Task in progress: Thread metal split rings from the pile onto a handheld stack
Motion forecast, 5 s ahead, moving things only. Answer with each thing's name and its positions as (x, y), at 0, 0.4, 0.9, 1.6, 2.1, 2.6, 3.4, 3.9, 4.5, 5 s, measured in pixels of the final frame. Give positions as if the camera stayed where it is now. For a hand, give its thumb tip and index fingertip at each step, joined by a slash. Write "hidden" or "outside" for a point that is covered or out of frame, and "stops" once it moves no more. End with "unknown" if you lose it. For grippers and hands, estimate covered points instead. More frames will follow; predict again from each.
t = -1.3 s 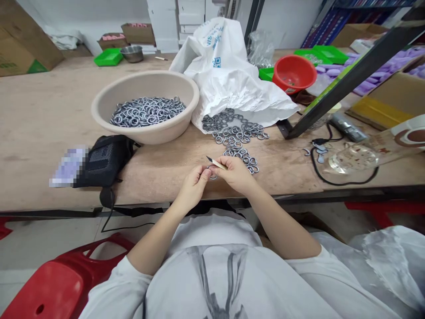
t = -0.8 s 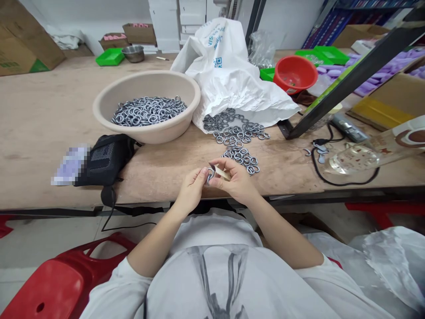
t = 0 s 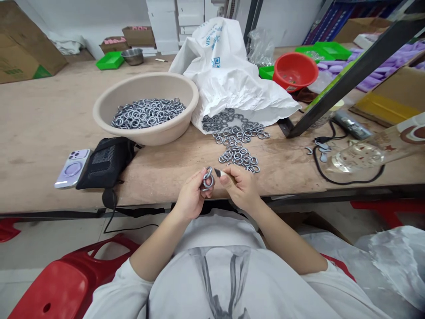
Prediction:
small wooden-handled blade tool: (221, 175) (216, 181) (216, 178) (229, 173) (220, 176) (218, 182) (216, 184) (230, 157) (222, 165) (221, 166)
single metal ring: hidden hidden hidden hidden hidden hidden hidden (226, 154) (211, 171) hidden
left hand: (209, 167)/(208, 183) (209, 168)/(210, 179) (210, 168)/(208, 181) (205, 170)/(212, 181) (207, 172)/(211, 186) (201, 172)/(212, 185) (210, 169)/(209, 187) (210, 176)/(211, 183) (206, 164)/(212, 174) (212, 170)/(210, 184)
right hand: (217, 175)/(219, 180) (213, 184)/(219, 188) (212, 179)/(219, 188) (212, 175)/(217, 178) (207, 180)/(210, 176) (207, 184)/(207, 177) (211, 188)/(216, 195) (224, 157)/(228, 158) (215, 166)/(213, 172) (218, 169)/(218, 177)

